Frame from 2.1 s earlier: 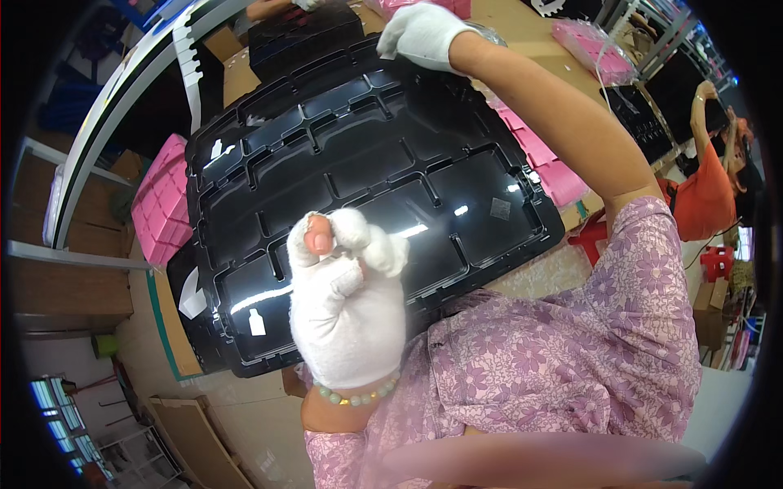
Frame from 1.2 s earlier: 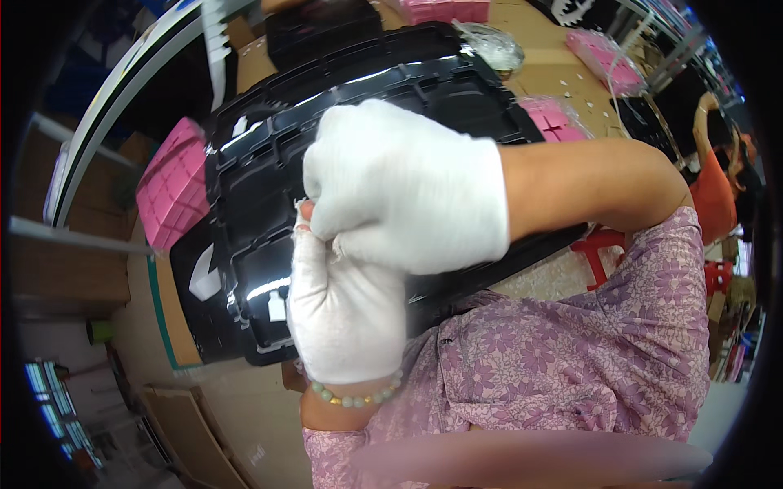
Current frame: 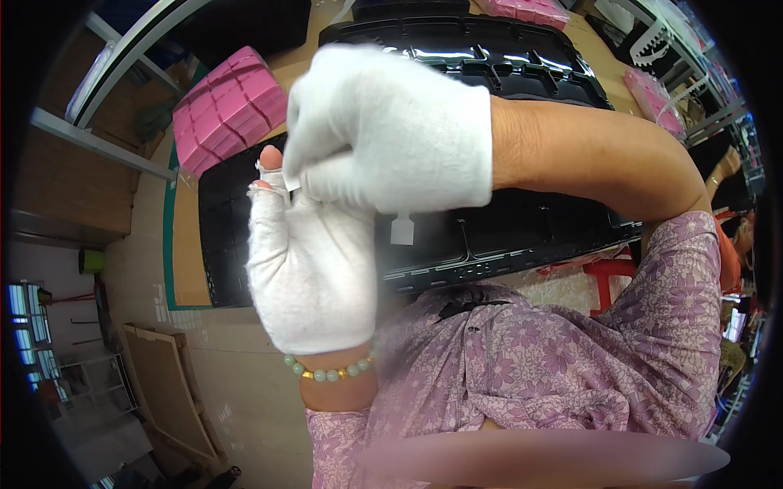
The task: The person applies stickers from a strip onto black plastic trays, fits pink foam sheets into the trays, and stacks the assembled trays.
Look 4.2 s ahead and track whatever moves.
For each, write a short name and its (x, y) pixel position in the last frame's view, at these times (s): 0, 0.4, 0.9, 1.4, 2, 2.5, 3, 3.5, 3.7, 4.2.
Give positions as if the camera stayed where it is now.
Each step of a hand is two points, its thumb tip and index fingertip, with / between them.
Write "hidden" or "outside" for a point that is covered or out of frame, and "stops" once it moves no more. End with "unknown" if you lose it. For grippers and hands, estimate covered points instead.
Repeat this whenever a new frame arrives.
pink foam sheet: (676, 165) (676, 165) (676, 165) (676, 165) (676, 165) (676, 165) (676, 165) (676, 165) (599, 163) (565, 146)
small white sticker tab: (403, 229) (403, 229) (403, 229) (389, 218) hidden hidden hidden hidden hidden hidden
left hand: (266, 179)/(276, 153) (253, 208)/(253, 194) (250, 201)/(256, 186) (273, 285)/(270, 281) (378, 319)/(392, 299) (304, 329)/(309, 328) (309, 320)/(296, 321) (359, 301)/(357, 286) (420, 285)/(420, 271) (487, 251)/(490, 251)
right hand: (312, 185)/(313, 173) (393, 49)/(399, 51) (369, 143)/(319, 140) (406, 193)/(405, 191) (421, 340)/(419, 333) (562, 338)/(535, 335) (629, 203)/(631, 191) (528, 222)/(529, 215) (512, 217)/(515, 212) (496, 190)/(497, 187)

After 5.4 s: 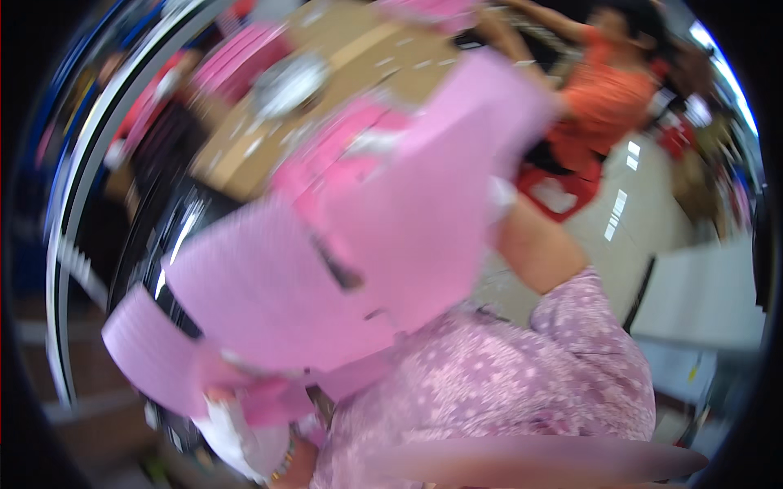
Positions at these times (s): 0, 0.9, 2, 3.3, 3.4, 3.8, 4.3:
black plastic tray: (171, 257) (171, 257) (171, 257) (238, 303) (234, 299) (233, 289) (131, 244)
pink foam sheet: (343, 269) (254, 277) (254, 255) (254, 255) (254, 255) (242, 284) hidden
left hand: (193, 377)/(195, 345) (128, 270)/(137, 268) (111, 278)/(95, 273) (300, 427)/(224, 395) (281, 428)/(226, 404) (245, 427)/(226, 406) (124, 375)/(111, 371)
right hand: (403, 130)/(359, 148) (257, 117)/(258, 108) (262, 82)/(257, 71) (367, 310)/(318, 273) (374, 328)/(323, 296) (332, 137)/(304, 140) outside

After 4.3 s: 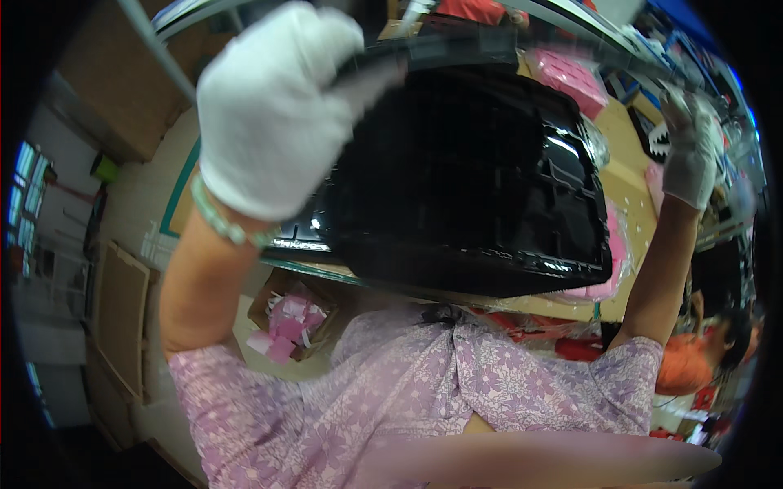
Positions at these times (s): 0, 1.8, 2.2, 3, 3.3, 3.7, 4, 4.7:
black plastic tray: (489, 51) (345, 160) (330, 173) (349, 175) stops
white sticker strip: hidden (520, 116) (602, 129) (522, 136) (531, 118) (566, 114) (603, 128) (532, 157)
left hand: (340, 72)/(359, 51) (360, 248)/(353, 256) (395, 236)/(387, 219) (371, 173)/(371, 169) (489, 23)/(483, 33) (585, 81)/(578, 93) (622, 159)/(611, 181) (539, 326)/(534, 334)
right hand: (695, 110)/(687, 92) (526, 78)/(510, 61) (686, 136)/(682, 133) (504, 324)/(499, 311) (457, 383)/(464, 368) (510, 361)/(501, 354) (652, 343)/(647, 317) outside

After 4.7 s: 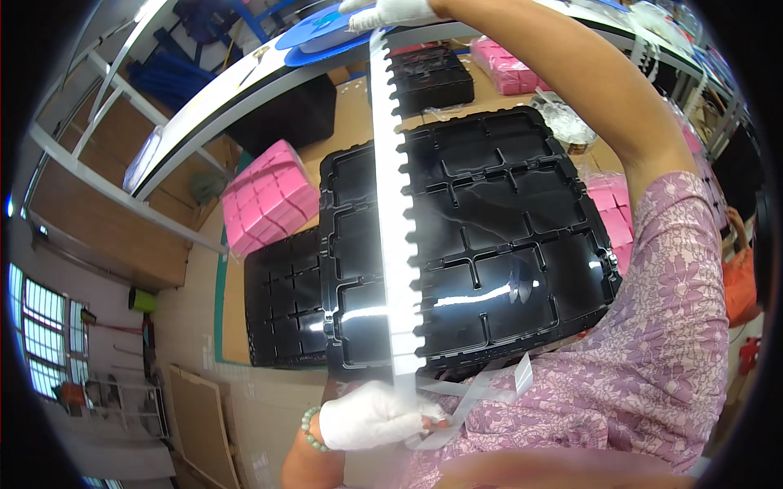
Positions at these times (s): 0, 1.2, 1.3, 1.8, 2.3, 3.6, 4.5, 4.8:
white sticker strip: (398, 257) (419, 276) (446, 295) (481, 301) (481, 301) (442, 280) (408, 276) (404, 293)
small white sticker tab: hidden hidden hidden hidden (460, 261) (433, 265) (524, 139) (525, 139)
small white sticker tab: hidden hidden hidden hidden hidden (421, 239) (381, 268) (389, 262)
left hand: (421, 419)/(437, 417) (461, 346)/(474, 349) (479, 389)/(497, 366) (383, 421)/(392, 393) (443, 143)/(398, 153) (393, 128)/(400, 120) (347, 160)/(357, 153) (324, 160)/(342, 152)
right hand: (351, 25)/(350, 14) (428, 86)/(431, 100) (451, 235)/(480, 244) (535, 268)/(542, 262) (560, 213)/(553, 220) (454, 273)/(454, 263) (534, 142)/(533, 131) (552, 146)/(539, 147)

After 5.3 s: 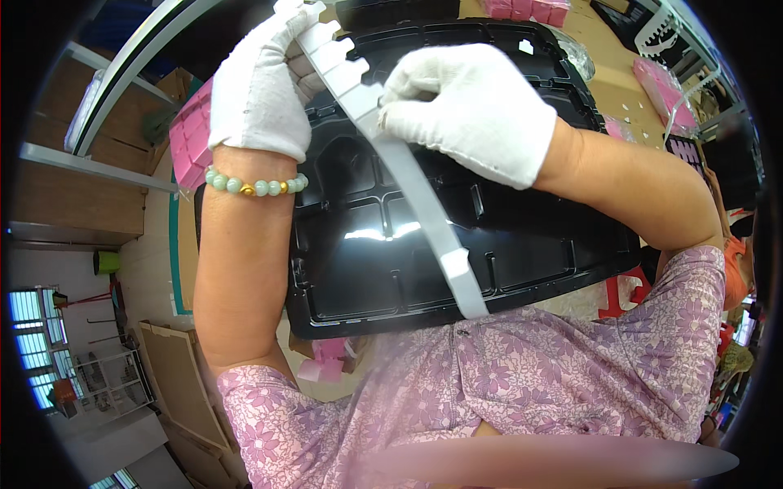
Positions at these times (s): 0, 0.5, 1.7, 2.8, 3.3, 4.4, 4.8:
white sticker strip: (367, 116) (292, 161) (328, 208) (453, 126) (530, 131) (653, 167) hidden
small white sticker tab: (371, 122) (340, 64) hidden hidden hidden hidden hidden
small white sticker tab: (358, 100) (294, 157) hidden (360, 268) stops
small white sticker tab: hidden (280, 135) hidden (453, 91) (634, 160) (599, 193) (599, 193)
left hand: (288, 19)/(302, 15) (226, 64)/(248, 61) (289, 22)/(312, 16) (439, 33)/(450, 41) (471, 36)/(479, 44) (645, 44)/(650, 68) (608, 61)/(591, 63)
right hand: (375, 132)/(393, 116) (338, 70)/(351, 55) (384, 156)/(403, 146) (474, 124)/(460, 120) (628, 157)/(631, 152) (652, 200)/(646, 189) (665, 203)/(658, 184)

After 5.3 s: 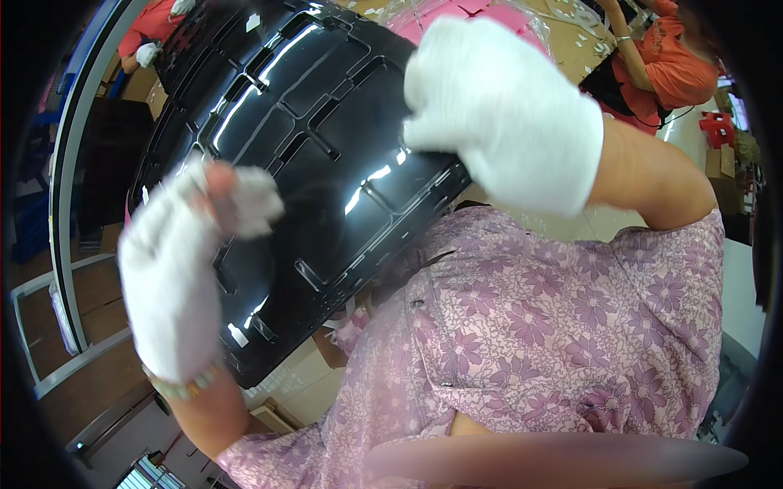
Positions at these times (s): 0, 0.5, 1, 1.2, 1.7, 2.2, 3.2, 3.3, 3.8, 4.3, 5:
small white sticker tab: (253, 22) (253, 22) (253, 22) (253, 22) (253, 22) (321, 237) hidden hidden hidden hidden hidden
small white sticker tab: hidden (139, 173) (139, 173) (139, 173) (139, 173) (139, 173) (187, 84) (190, 77) hidden hidden hidden
small white sticker tab: (237, 335) (237, 335) (237, 335) (237, 335) (237, 335) (237, 335) (237, 335) (237, 335) (237, 335) (237, 335) (278, 234)
small white sticker tab: (405, 132) (475, 105) hidden hidden hidden hidden hidden hidden hidden hidden hidden
left hand: (190, 184)/(230, 155) (263, 320)/(244, 204) (360, 129)/(346, 61) (338, 181)/(304, 111) (320, 266)/(272, 253) (256, 279)/(255, 206) (204, 361)/(203, 357) (192, 341)/(202, 338) (199, 287)/(188, 259) (310, 313)/(305, 303) (382, 294)/(386, 295)
right hand: (462, 115)/(430, 120) (496, 100)/(494, 99) (435, 72)/(430, 65) (348, 39)/(317, 45) outside (265, 179)/(265, 177) (180, 86)/(189, 73) (187, 77)/(196, 63) (215, 251)/(215, 246) (365, 152)/(348, 164) (300, 197)/(301, 188)

